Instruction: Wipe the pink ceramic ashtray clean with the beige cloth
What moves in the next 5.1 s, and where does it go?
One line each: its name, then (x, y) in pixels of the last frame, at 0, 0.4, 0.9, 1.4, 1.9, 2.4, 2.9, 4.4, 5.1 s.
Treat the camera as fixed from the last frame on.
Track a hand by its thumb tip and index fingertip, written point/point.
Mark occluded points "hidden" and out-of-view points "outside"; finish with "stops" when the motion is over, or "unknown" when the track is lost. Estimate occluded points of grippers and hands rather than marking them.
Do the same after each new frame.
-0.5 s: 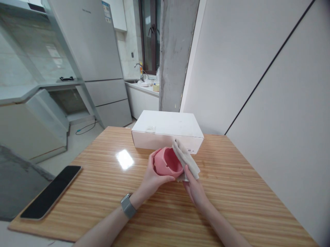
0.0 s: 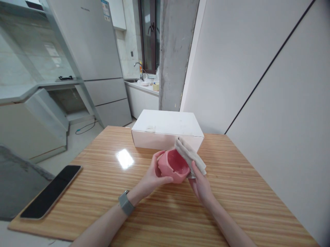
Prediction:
pink ceramic ashtray: (174, 166) (172, 168) (166, 160) (166, 158) (167, 163) (174, 164) (173, 167) (171, 164) (167, 163)
beige cloth: (191, 157) (189, 156) (186, 159) (187, 162) (186, 163) (190, 163) (190, 162) (187, 164) (187, 163)
left hand: (173, 179)/(166, 151) (177, 184)/(168, 152) (172, 174)/(159, 147) (152, 152)/(169, 153) (161, 159)/(163, 154) (163, 159)/(168, 152) (165, 166)/(170, 157) (159, 159)/(169, 156) (160, 159)/(161, 153)

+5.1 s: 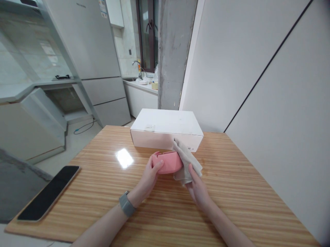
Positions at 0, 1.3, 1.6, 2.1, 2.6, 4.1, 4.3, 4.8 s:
pink ceramic ashtray: (168, 163) (171, 162) (175, 164) (171, 165) (169, 162) (172, 163) (178, 163) (172, 166)
beige cloth: (187, 162) (191, 161) (193, 161) (191, 160) (189, 162) (192, 160) (197, 157) (192, 160)
left hand: (161, 158)/(161, 152) (160, 157)/(163, 149) (164, 162)/(164, 150) (165, 165)/(167, 152) (163, 161)/(161, 149) (162, 160)/(166, 150) (167, 163)/(167, 151) (163, 167)/(168, 152)
right hand: (189, 163)/(184, 157) (192, 163)/(185, 157) (196, 158)/(185, 153) (195, 160)/(185, 155) (192, 162)/(185, 156) (194, 161)/(187, 156) (201, 156)/(190, 152) (197, 159)/(185, 154)

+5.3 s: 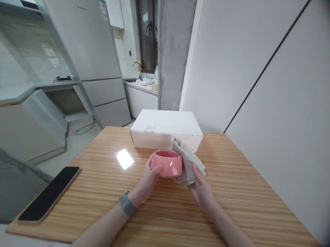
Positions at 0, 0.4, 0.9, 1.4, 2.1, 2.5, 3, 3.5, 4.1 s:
pink ceramic ashtray: (167, 164) (167, 164) (174, 167) (169, 167) (167, 165) (174, 164) (171, 168) (166, 165) (173, 164)
left hand: (162, 164)/(162, 151) (166, 166)/(159, 150) (166, 173)/(166, 151) (167, 171)/(162, 151) (171, 171)/(157, 147) (163, 162)/(163, 149) (167, 172)/(165, 152) (168, 168)/(160, 151) (164, 165)/(164, 150)
right hand: (193, 162)/(184, 157) (191, 163)/(183, 157) (199, 157)/(187, 154) (191, 162)/(183, 156) (187, 163)/(182, 157) (196, 158)/(188, 152) (192, 160)/(182, 156) (188, 163)/(181, 157) (194, 159)/(188, 153)

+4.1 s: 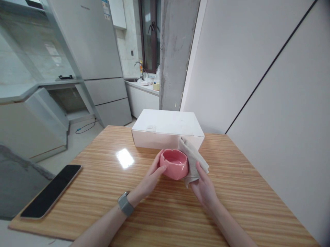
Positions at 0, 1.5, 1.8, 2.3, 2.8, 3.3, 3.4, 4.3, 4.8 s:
pink ceramic ashtray: (174, 165) (172, 170) (176, 169) (174, 166) (173, 164) (168, 163) stops
beige cloth: (194, 160) (191, 162) (194, 160) (191, 164) (191, 162) (188, 164) stops
left hand: (166, 165)/(165, 150) (160, 159)/(166, 157) (166, 164)/(168, 156) (164, 164)/(175, 159) (165, 162)/(171, 157) (164, 163)/(159, 153) (165, 163)/(160, 152) (162, 160)/(168, 154) (167, 163)/(160, 151)
right hand: (195, 160)/(189, 154) (191, 165)/(187, 159) (196, 159)/(187, 156) (195, 158)/(185, 157) stops

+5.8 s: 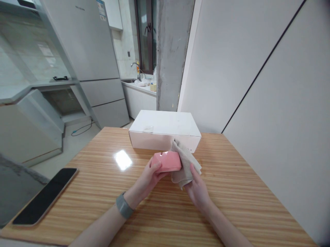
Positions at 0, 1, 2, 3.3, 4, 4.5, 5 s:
pink ceramic ashtray: (167, 162) (170, 162) (166, 165) (170, 166) (169, 166) (168, 166) (174, 168)
left hand: (161, 161)/(165, 154) (159, 160)/(167, 156) (165, 168)/(159, 152) (159, 165)/(165, 154) (164, 165)/(163, 154) (164, 164)/(159, 152) (166, 168)/(164, 154)
right hand: (191, 162)/(182, 158) (195, 161)/(184, 157) (185, 168)/(178, 162) (190, 160)/(182, 157) (190, 163)/(182, 158) (189, 163)/(181, 159) (198, 156)/(185, 155)

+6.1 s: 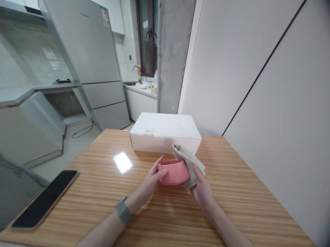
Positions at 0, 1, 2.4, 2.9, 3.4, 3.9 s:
pink ceramic ashtray: (174, 172) (175, 173) (175, 179) (177, 177) (173, 174) (176, 173)
left hand: (166, 169)/(164, 156) (167, 170)/(174, 164) (172, 175)/(169, 162) (179, 189)/(170, 162) (171, 175)/(169, 161) (178, 191)/(167, 156)
right hand: (193, 162)/(184, 159) (196, 163)/(188, 158) (188, 170)/(180, 163) (191, 165)/(180, 161) (189, 167)/(179, 162) (190, 164)/(177, 160)

